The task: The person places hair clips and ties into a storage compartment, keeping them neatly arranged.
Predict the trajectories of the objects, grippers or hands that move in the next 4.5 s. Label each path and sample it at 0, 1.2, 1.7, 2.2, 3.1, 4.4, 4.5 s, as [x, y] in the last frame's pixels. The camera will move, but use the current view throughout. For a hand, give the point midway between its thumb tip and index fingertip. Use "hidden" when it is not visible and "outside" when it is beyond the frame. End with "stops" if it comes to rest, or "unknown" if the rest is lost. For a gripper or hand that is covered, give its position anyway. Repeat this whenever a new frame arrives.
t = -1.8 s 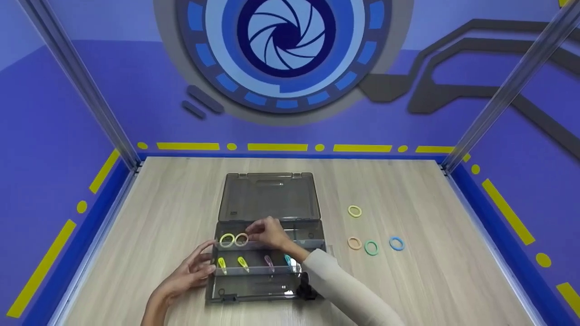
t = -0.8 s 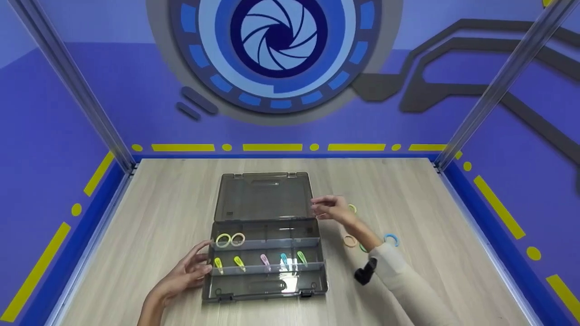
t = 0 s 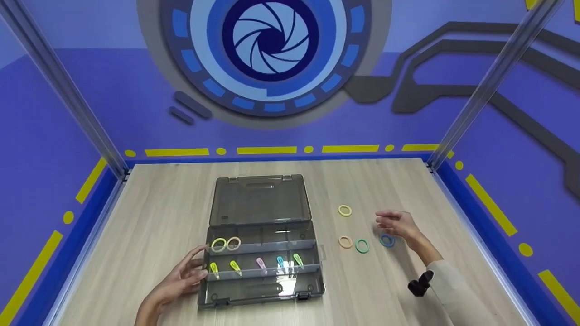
blue hair tie: [387, 240] [385, 241] [381, 238] [364, 233] [312, 225] [269, 226] [267, 227]
right hand: [379, 220] [389, 239] [384, 236] [370, 231] [319, 223] [276, 225] [275, 227]

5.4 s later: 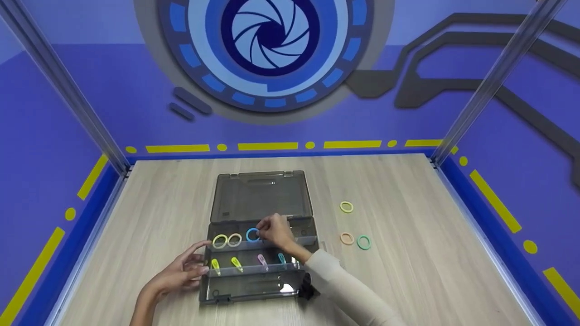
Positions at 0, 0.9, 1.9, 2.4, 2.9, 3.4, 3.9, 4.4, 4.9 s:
right hand: [263, 233] [262, 235] [343, 203] [358, 209] [354, 210] [354, 213] [352, 215] [352, 214] [343, 211]

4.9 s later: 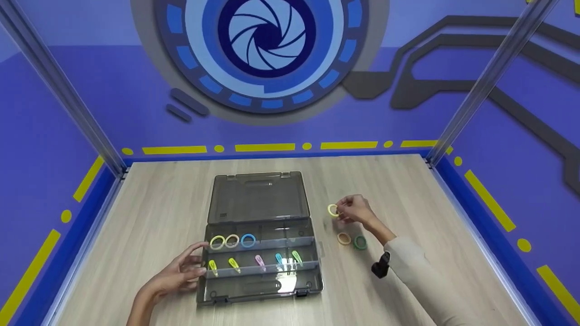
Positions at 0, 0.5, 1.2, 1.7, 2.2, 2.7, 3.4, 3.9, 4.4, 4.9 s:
yellow hair tie: [334, 210] [312, 214] [279, 225] [267, 236] stops
right hand: [340, 211] [319, 212] [286, 225] [275, 234] [275, 237] [274, 233] [320, 219] [358, 225] [366, 234] [364, 239]

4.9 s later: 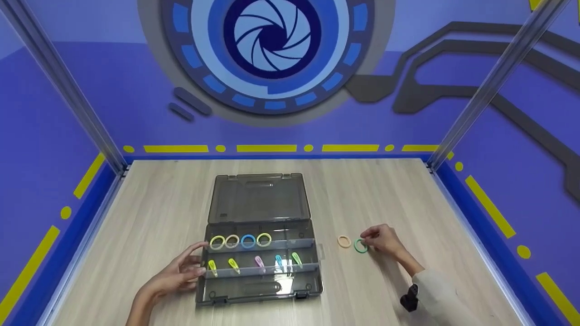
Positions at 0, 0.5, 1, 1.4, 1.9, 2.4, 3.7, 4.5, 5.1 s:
green hair tie: [361, 245] [362, 243] [359, 236] [342, 236] [316, 229] [299, 227] [278, 236] stops
right hand: [365, 242] [367, 240] [363, 235] [347, 233] [323, 229] [307, 225] [289, 236] [314, 221] [341, 223]

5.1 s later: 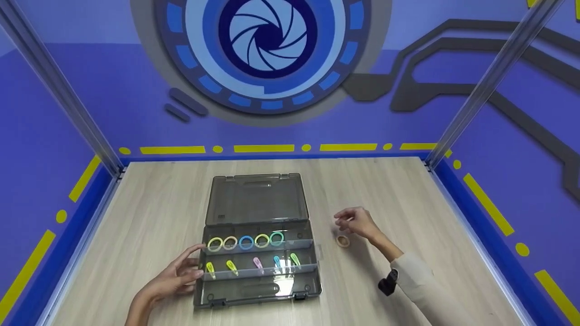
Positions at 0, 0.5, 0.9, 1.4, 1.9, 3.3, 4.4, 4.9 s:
peach hair tie: [343, 241] [343, 241] [343, 241] [343, 241] [342, 244] [345, 236] [315, 224] [301, 227]
right hand: [340, 223] [354, 232] [357, 238] [351, 241] [349, 244] [351, 234] [322, 223] [309, 226]

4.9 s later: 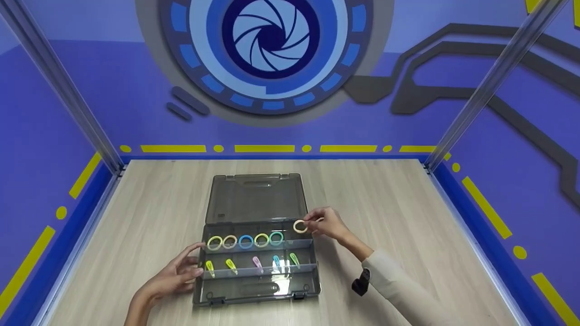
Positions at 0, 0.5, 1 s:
peach hair tie: [301, 226] [292, 232] [291, 236]
right hand: [309, 226] [301, 231] [299, 233]

